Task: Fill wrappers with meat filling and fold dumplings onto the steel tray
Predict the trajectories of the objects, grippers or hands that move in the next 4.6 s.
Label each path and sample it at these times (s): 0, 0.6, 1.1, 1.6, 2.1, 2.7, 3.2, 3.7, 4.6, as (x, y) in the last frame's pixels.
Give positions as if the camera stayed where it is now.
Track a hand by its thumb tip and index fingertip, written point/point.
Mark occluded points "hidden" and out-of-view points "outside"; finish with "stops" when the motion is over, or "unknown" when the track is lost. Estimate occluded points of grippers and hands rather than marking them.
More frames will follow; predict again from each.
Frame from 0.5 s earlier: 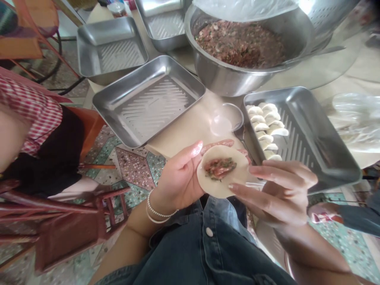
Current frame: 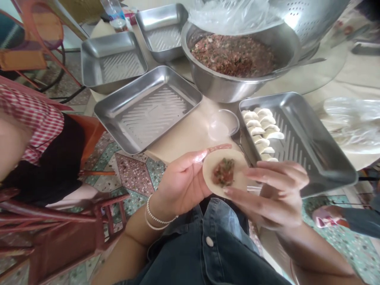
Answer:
dumpling wrapper with meat filling: (225, 173) (225, 167) (221, 166) (226, 175) (226, 161) (234, 168) (225, 155) (226, 162) (230, 172)
left hand: (209, 151)/(234, 147) (205, 146)/(230, 141) (202, 147)/(234, 139) (215, 180)/(249, 158) (203, 144)/(236, 137) (220, 162)/(245, 154) (242, 185)/(225, 136) (243, 184)/(223, 131) (242, 185)/(249, 151)
right hand: (234, 185)/(228, 193) (238, 178)/(235, 185) (235, 176)/(234, 176) (227, 179)/(234, 159) (240, 165)/(243, 159) (230, 161)/(241, 146) (227, 159)/(233, 148) (224, 165)/(223, 156) (234, 170)/(230, 171)

